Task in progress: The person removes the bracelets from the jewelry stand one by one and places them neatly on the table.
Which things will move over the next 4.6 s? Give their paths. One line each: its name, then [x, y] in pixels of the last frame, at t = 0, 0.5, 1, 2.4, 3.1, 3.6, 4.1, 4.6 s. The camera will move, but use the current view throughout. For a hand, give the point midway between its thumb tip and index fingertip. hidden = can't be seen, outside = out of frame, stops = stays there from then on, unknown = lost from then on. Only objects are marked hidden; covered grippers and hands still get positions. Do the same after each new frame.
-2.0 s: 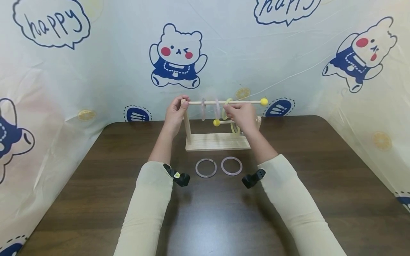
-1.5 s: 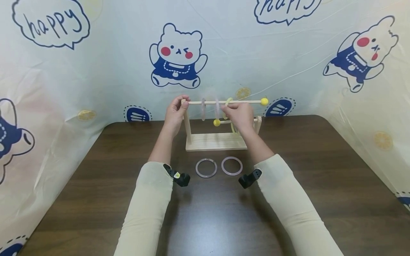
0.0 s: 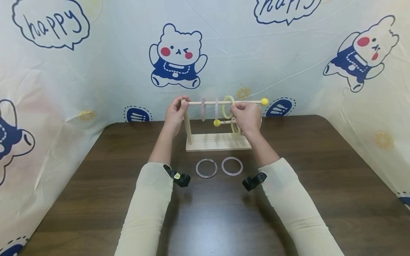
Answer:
yellow bangle bracelet: [228, 107] [231, 108] [236, 108] [247, 108] [255, 105] [256, 105] [259, 105] [263, 104]
right hand: [227, 106] [230, 107] [235, 107] [246, 108] [253, 108] [255, 107] [258, 107] [261, 106]

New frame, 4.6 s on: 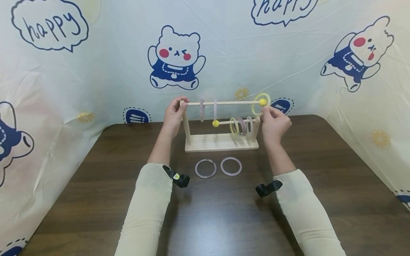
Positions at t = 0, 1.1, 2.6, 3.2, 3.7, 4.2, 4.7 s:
yellow bangle bracelet: [261, 105] [266, 113] [255, 126] [253, 136] [253, 144] [252, 152] [254, 159]
right hand: [259, 106] [268, 113] [258, 125] [255, 134] [254, 140] [253, 147] [254, 153]

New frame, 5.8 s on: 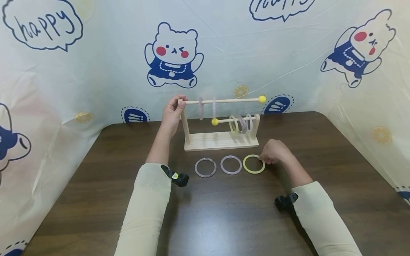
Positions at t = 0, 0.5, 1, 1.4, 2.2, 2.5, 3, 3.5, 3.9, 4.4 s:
right hand: [257, 160] [257, 160] [255, 155] [244, 144] [210, 112] [207, 110] [208, 110] [208, 110] [210, 110] [214, 111]

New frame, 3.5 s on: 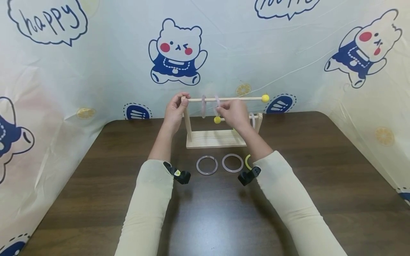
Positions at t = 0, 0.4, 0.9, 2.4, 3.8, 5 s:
pale pink translucent bangle bracelet: [218, 105] [220, 105] [223, 106] [232, 105] [242, 103] [249, 102]
right hand: [211, 108] [213, 108] [217, 109] [226, 108] [234, 105] [244, 104]

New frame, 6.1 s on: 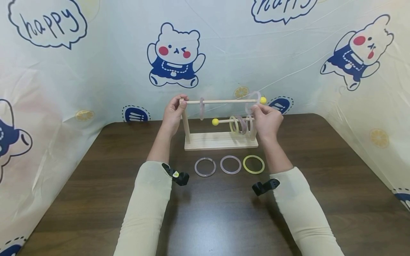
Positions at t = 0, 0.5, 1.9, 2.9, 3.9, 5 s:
pale pink translucent bangle bracelet: [254, 102] [256, 103] [266, 112] [279, 120] [280, 138] [277, 159]
right hand: [249, 105] [252, 105] [265, 113] [281, 121] [284, 137] [278, 156]

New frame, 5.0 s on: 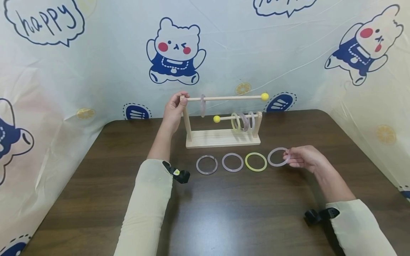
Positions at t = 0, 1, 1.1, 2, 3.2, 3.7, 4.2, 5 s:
right hand: [281, 153] [283, 158] [284, 159] [287, 161] [264, 134] [251, 130] [243, 124] [232, 120]

